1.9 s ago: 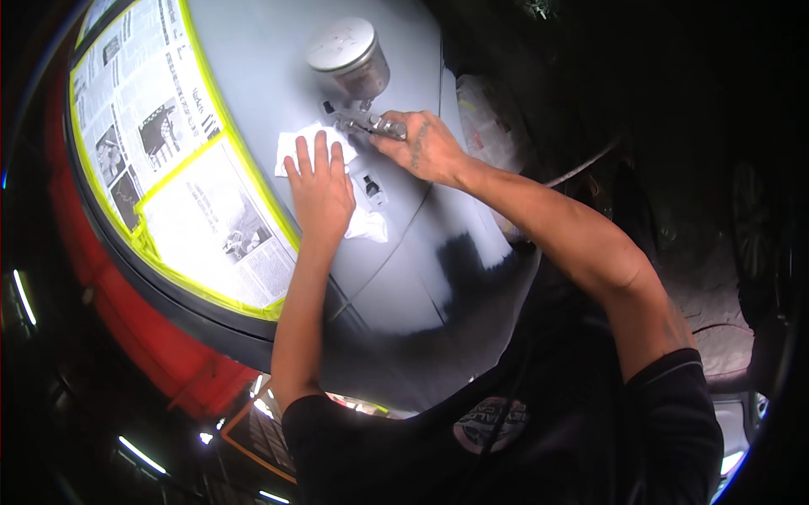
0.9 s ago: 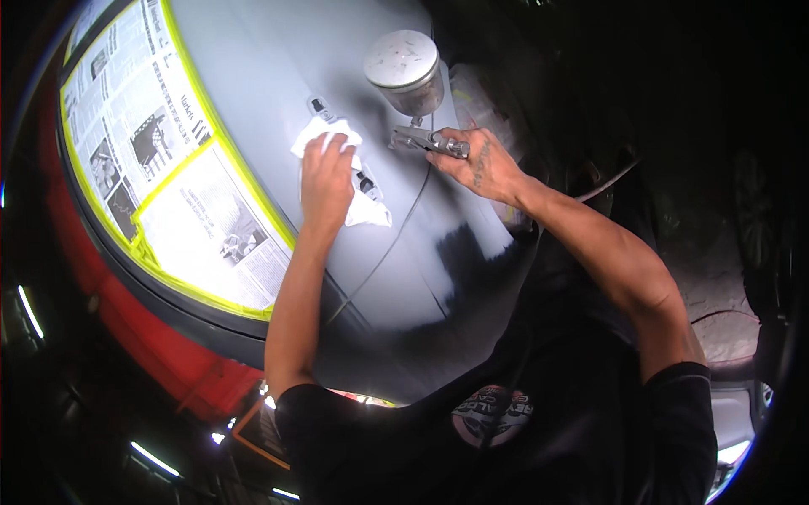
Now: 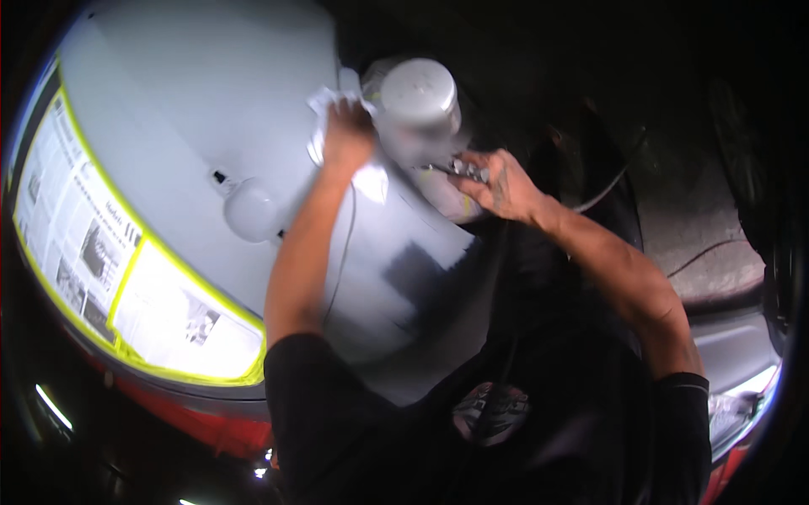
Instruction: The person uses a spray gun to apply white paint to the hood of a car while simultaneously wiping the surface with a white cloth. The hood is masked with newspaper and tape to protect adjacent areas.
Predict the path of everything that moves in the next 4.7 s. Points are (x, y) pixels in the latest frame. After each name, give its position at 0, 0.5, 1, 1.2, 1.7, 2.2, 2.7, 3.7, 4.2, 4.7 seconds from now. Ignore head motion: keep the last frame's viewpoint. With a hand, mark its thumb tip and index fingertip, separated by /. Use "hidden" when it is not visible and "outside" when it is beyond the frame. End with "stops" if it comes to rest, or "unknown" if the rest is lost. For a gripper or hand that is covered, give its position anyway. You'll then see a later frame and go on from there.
metal spray gun with paint cup: (431, 141) (447, 167) (488, 184) (479, 209) (409, 239) (339, 262) (157, 112) hidden hidden hidden
white cloth: (341, 129) (429, 248) (474, 262) (457, 267) (415, 270) (314, 277) (184, 177) (91, 61) (132, 24) (114, 33)
left hand: (364, 127)/(361, 113) (443, 244)/(447, 226) (489, 273)/(490, 256) (472, 279)/(474, 262) (427, 285)/(422, 262) (337, 272)/(322, 252) (194, 164)/(172, 146) (94, 48)/(89, 48) (146, 2)/(142, 3) (125, 18)/(123, 18)
right hand: (459, 182)/(459, 164) (477, 204)/(470, 180) (526, 221)/(518, 199) (518, 242)/(506, 219) (459, 279)/(446, 250) (404, 289)/(384, 258) (200, 126)/(204, 94) unknown

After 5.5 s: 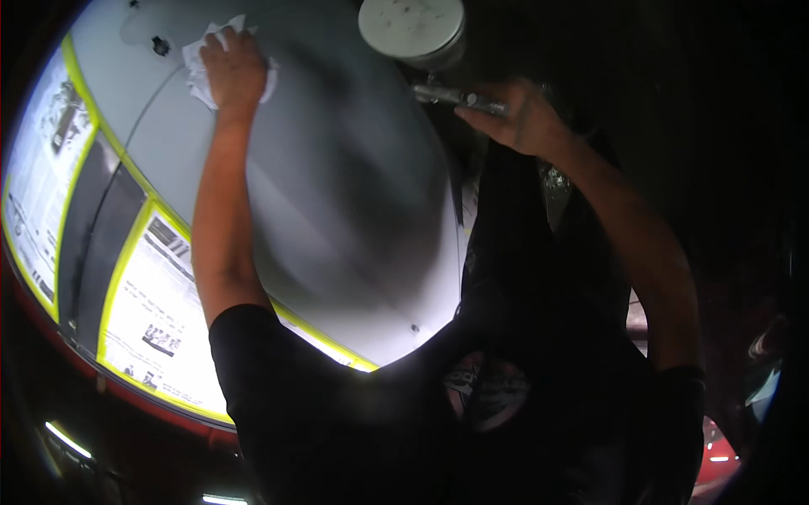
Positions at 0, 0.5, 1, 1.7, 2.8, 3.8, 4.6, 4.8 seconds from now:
metal spray gun with paint cup: (432, 66) (428, 103) (339, 77) (79, 61) hidden hidden hidden hidden
white cloth: (222, 63) (411, 272) (235, 170) (84, 149) hidden (193, 352) (229, 401) (140, 367)
left hand: (265, 65)/(262, 39) (420, 280)/(423, 264) (261, 155)/(243, 135) (94, 146)/(73, 149) unknown
right hand: (461, 122)/(459, 92) (462, 147)/(456, 121) (387, 129)/(363, 94) (106, 85)/(116, 61) unknown

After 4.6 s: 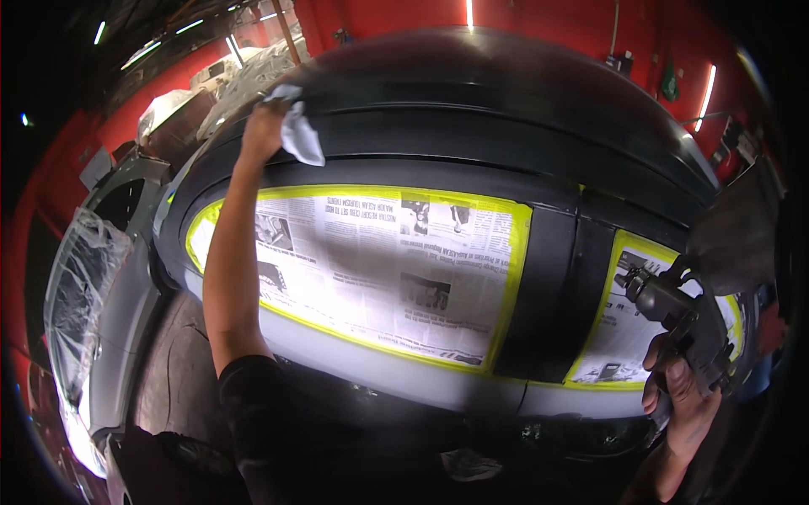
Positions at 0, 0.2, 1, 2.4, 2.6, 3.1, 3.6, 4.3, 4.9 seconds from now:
metal spray gun with paint cup: (698, 271) (696, 291) (741, 332) (759, 360) (759, 360) (753, 377) (730, 422) (758, 368) (756, 358)
white cloth: (296, 126) (440, 132) (496, 75) (711, 196) (720, 240) (715, 202) (709, 191) (701, 177) (683, 158)
left hand: (303, 110)/(304, 97) (427, 139)/(428, 122) (523, 93)/(520, 89) (716, 188)/(717, 188) (729, 231)/(733, 234) (721, 189)/(721, 191) unknown
right hand: (672, 357)/(670, 327) (665, 367)/(662, 337) (711, 377)/(705, 363) (749, 376)/(740, 382) (747, 382)/(741, 381) (743, 396)/(742, 389) (748, 390)/(743, 390) (750, 382)/(744, 381) (757, 370)/(746, 368)

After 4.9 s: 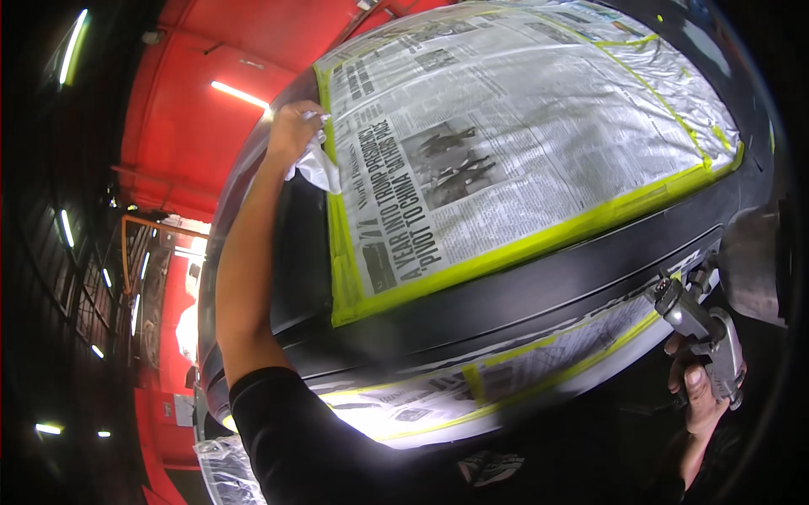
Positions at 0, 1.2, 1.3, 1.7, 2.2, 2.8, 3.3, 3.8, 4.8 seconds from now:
metal spray gun with paint cup: (715, 293) (733, 286) (737, 278) (748, 252) (744, 272) (739, 309) (742, 349) (722, 397) hidden
white cloth: (313, 158) (306, 134) (307, 129) (307, 113) (313, 120) (329, 269) (316, 365) (344, 353) (559, 267)
left hand: (320, 124)/(322, 117) (311, 103)/(311, 98) (310, 100)/(310, 97) (310, 89)/(304, 87) (311, 92)/(310, 92) (327, 197)/(322, 191) (315, 321)/(320, 313) (359, 296)/(363, 288) (591, 196)/(582, 183)
right hand: (693, 374)/(698, 315) (713, 342)/(723, 308) (716, 333)/(726, 302) (721, 287)/(727, 271) (714, 311)/(715, 292) (729, 374)/(733, 317) (708, 416)/(724, 340) (675, 455)/(693, 396) (755, 382)/(747, 371)

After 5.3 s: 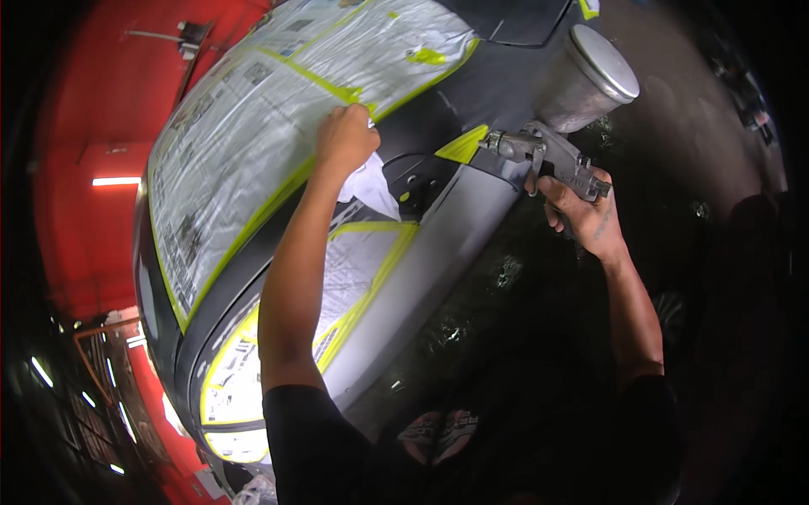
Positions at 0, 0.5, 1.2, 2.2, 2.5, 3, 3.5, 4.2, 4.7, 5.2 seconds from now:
metal spray gun with paint cup: (551, 129) (568, 110) (535, 117) (565, 124) (585, 133) (583, 135) (569, 168) (525, 227) (480, 231) (483, 222)
white cloth: (367, 179) (424, 137) (419, 156) (479, 99) (519, 86) (514, 75) (482, 167) (451, 182) (368, 208) (362, 166)
left hand: (366, 129)/(361, 125) (423, 92)/(417, 87) (456, 129)/(458, 123) (487, 107)/(491, 80) (533, 90)/(536, 67) (531, 83)/(532, 60) (496, 176)/(504, 161) (461, 191)/(472, 172) (372, 217)/(378, 194) (374, 186)/(381, 162)
right hand: (542, 182)/(540, 191) (561, 159)/(555, 167) (528, 161)/(529, 153) (553, 159)/(554, 155) (572, 166)/(570, 162) (574, 172)/(571, 167) (554, 204)/(554, 199) (505, 269)/(509, 260) (466, 280)/(474, 260) (467, 267)/(471, 266)

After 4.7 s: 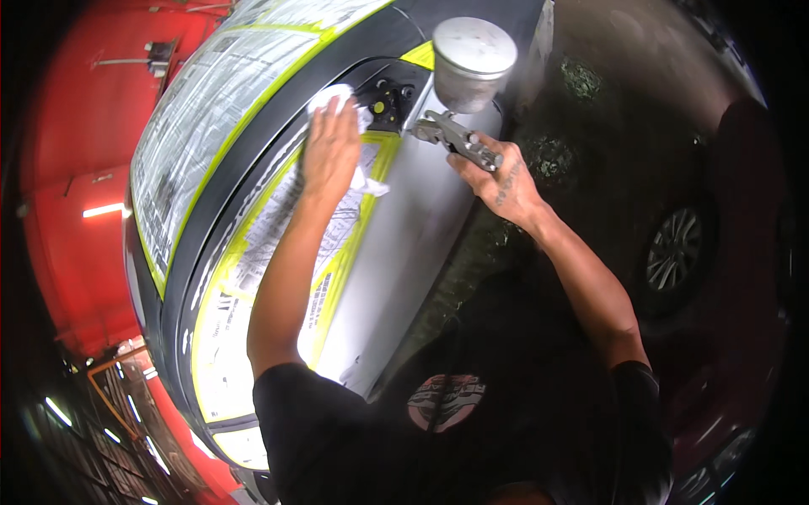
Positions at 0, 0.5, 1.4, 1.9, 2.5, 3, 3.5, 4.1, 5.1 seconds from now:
metal spray gun with paint cup: (460, 110) (458, 92) (439, 156) (485, 161) (521, 147) (441, 167) (420, 187) (436, 161) (441, 135)
white cloth: (341, 129) (326, 81) (335, 242) (373, 266) (439, 115) (382, 228) (376, 223) (392, 195) (398, 178)
left hand: (347, 136)/(350, 113) (342, 98)/(345, 73) (325, 268)/(319, 252) (376, 275)/(375, 255) (441, 124)/(447, 100) (387, 240)/(393, 216) (401, 237)/(401, 218) (414, 205)/(413, 189) (421, 184)/(416, 170)
right hand: (458, 163)/(463, 148) (455, 145)/(459, 149) (441, 208)/(452, 205) (476, 214)/(484, 201) (513, 192)/(514, 181) (443, 207)/(446, 195) (415, 225)/(416, 217) (424, 203)/(421, 193) (435, 178)/(428, 169)

